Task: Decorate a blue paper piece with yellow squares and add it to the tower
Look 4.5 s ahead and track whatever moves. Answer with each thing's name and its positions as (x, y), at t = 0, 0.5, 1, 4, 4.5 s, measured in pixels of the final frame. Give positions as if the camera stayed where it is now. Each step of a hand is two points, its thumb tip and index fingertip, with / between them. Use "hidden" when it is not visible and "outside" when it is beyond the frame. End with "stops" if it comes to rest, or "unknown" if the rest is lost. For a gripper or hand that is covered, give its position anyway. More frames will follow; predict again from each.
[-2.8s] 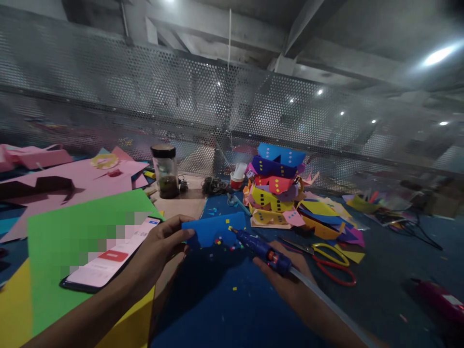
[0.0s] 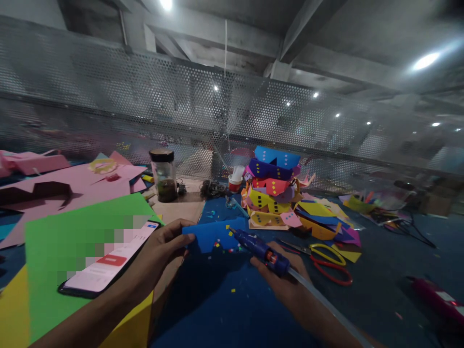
left hand: (197, 237)/(198, 234) (196, 236)/(197, 235) (197, 237)/(198, 235) (192, 233)/(191, 228) (191, 233)/(191, 228)

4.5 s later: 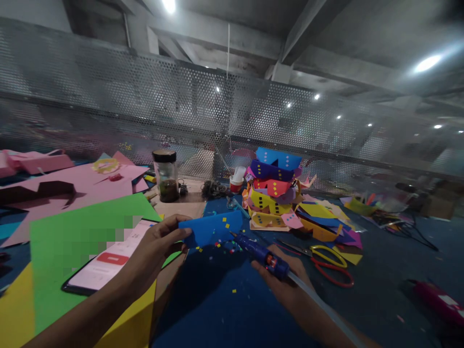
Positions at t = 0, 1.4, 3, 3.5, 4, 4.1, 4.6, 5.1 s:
blue paper piece: (211, 229) (211, 229) (211, 229) (210, 229) (209, 227) (209, 226) (204, 216) (199, 214)
blue hot glue gun: (264, 255) (264, 255) hidden hidden (268, 248) (269, 246) (269, 236) (244, 241)
left hand: (193, 233)/(193, 228) (193, 231)/(191, 228) (193, 235)/(193, 228) (194, 233)/(193, 227) (193, 228)/(194, 227) (192, 228)/(194, 226) (186, 223)/(179, 225) (183, 220)/(174, 223)

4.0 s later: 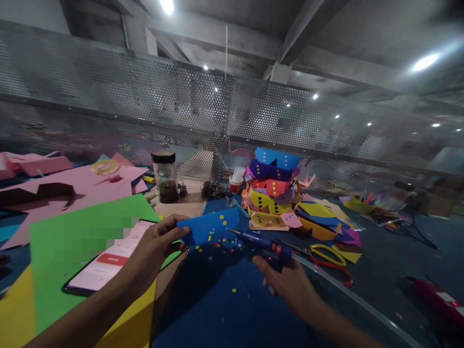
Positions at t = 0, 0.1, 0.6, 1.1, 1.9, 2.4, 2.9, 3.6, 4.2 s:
blue paper piece: (209, 227) (209, 226) (204, 216) (199, 214) (199, 213) (199, 213) (208, 226) (212, 231) (213, 233)
blue hot glue gun: (267, 247) (268, 245) (268, 235) (244, 241) (223, 247) (232, 249) (245, 256) (267, 267) (265, 267)
left hand: (192, 228)/(193, 227) (192, 228)/(193, 227) (185, 223)/(179, 225) (182, 220)/(173, 224) (182, 220)/(175, 222) (182, 220)/(176, 223) (191, 228)/(191, 224) (195, 233)/(195, 228) (195, 233)/(196, 230)
right hand: (256, 258)/(261, 273) (256, 256)/(262, 276) (261, 246)/(259, 258) (238, 252)/(244, 260) (221, 261)/(222, 252) (228, 263)/(232, 261) unknown

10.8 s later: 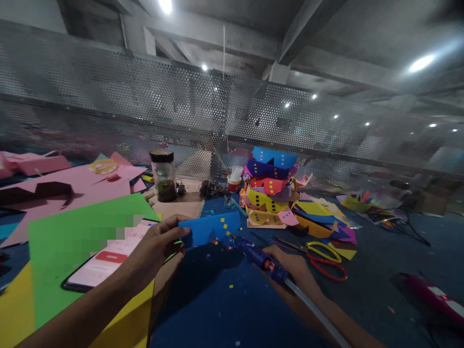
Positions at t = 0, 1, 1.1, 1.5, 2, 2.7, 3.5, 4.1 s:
blue paper piece: (210, 228) (212, 226) (213, 225) (216, 229) (217, 231) (228, 240) stops
blue hot glue gun: (262, 260) (262, 262) (259, 265) (257, 268) (257, 266) (249, 268) stops
left hand: (191, 233)/(194, 224) (197, 231)/(198, 223) (197, 230)/(200, 222) (200, 232)/(204, 220) (199, 235)/(202, 222) (208, 246)/(207, 236) (211, 248)/(212, 237) (211, 248)/(212, 238)
right hand: (266, 265)/(260, 261) (263, 271)/(259, 265) (260, 274)/(257, 265) (255, 281)/(258, 280) (252, 280)/(255, 278) (245, 277)/(249, 277) (250, 279)/(249, 278) (249, 280)/(249, 279)

